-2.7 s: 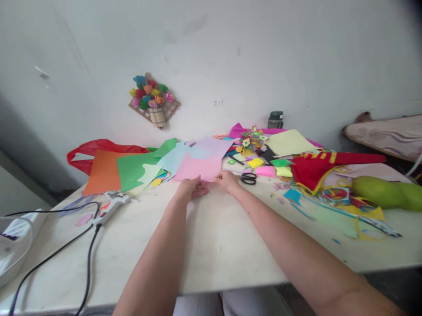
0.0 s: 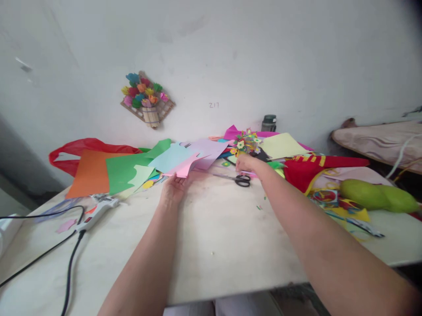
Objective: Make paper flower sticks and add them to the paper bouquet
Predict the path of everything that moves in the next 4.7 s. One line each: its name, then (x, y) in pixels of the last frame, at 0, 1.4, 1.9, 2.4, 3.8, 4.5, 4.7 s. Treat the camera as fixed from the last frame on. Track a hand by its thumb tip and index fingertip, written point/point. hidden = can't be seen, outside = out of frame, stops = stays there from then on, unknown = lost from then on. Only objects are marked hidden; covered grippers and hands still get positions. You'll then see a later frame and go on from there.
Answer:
pink paper sheet: (184, 166) (191, 167) (196, 169) (201, 176) (198, 186) (194, 189) (194, 189)
white hot glue gun: (100, 209) (100, 209) (100, 209) (100, 209) (100, 209) (92, 207) (111, 198)
left hand: (177, 173)/(177, 171) (182, 174)/(182, 173) (183, 176)/(183, 175) (184, 178)/(183, 182) (158, 189)/(157, 184) (108, 209)/(100, 208) unknown

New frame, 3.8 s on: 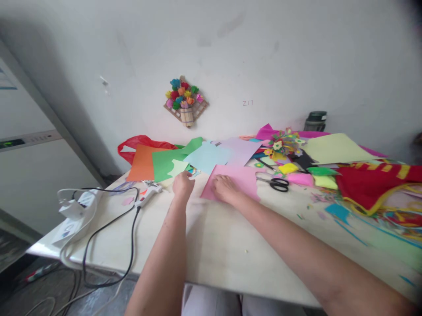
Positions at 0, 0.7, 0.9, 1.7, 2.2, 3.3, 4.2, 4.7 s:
pink paper sheet: (233, 183) (230, 185) (230, 185) (230, 185) (230, 185) (227, 191) stops
white hot glue gun: (149, 192) (146, 189) (159, 184) (217, 160) (229, 158) (233, 165) stops
left hand: (193, 181)/(193, 177) (156, 192)/(151, 191) unknown
right hand: (212, 185)/(211, 181) (177, 197)/(178, 198) (176, 200)/(178, 201) (206, 166)/(206, 167) (222, 162)/(224, 165) (225, 170)/(227, 172) (223, 165)/(226, 170) (224, 164)/(227, 170)

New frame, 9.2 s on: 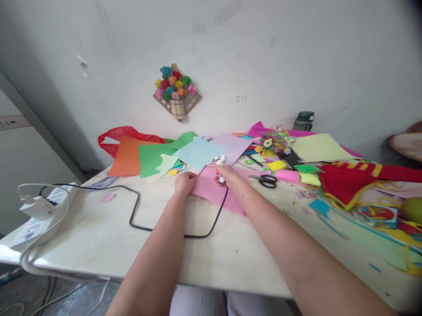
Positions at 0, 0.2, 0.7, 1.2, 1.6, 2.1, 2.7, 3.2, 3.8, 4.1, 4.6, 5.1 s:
left hand: (195, 178)/(196, 176) (195, 178)/(196, 177) (195, 178)/(196, 177) (195, 178)/(195, 177) (195, 177)/(195, 177) (195, 180)/(193, 179) (191, 182)/(190, 183) stops

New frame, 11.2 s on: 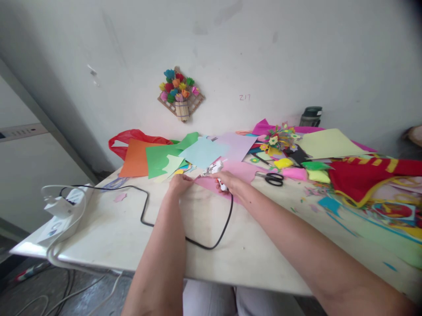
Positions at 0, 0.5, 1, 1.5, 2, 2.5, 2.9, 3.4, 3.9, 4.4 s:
white hot glue gun: (216, 169) (214, 169) (213, 169) (214, 169) (216, 167) (218, 165) (218, 164) (179, 165) (141, 194) (146, 193)
right hand: (210, 175)/(215, 179) (209, 177)/(215, 181) (209, 177)/(214, 181) (209, 175)/(213, 182) (211, 173)/(213, 180) (212, 171)/(213, 178) (213, 168)/(212, 175) (177, 175)/(181, 175) (151, 193)/(146, 190) (188, 179)/(188, 177)

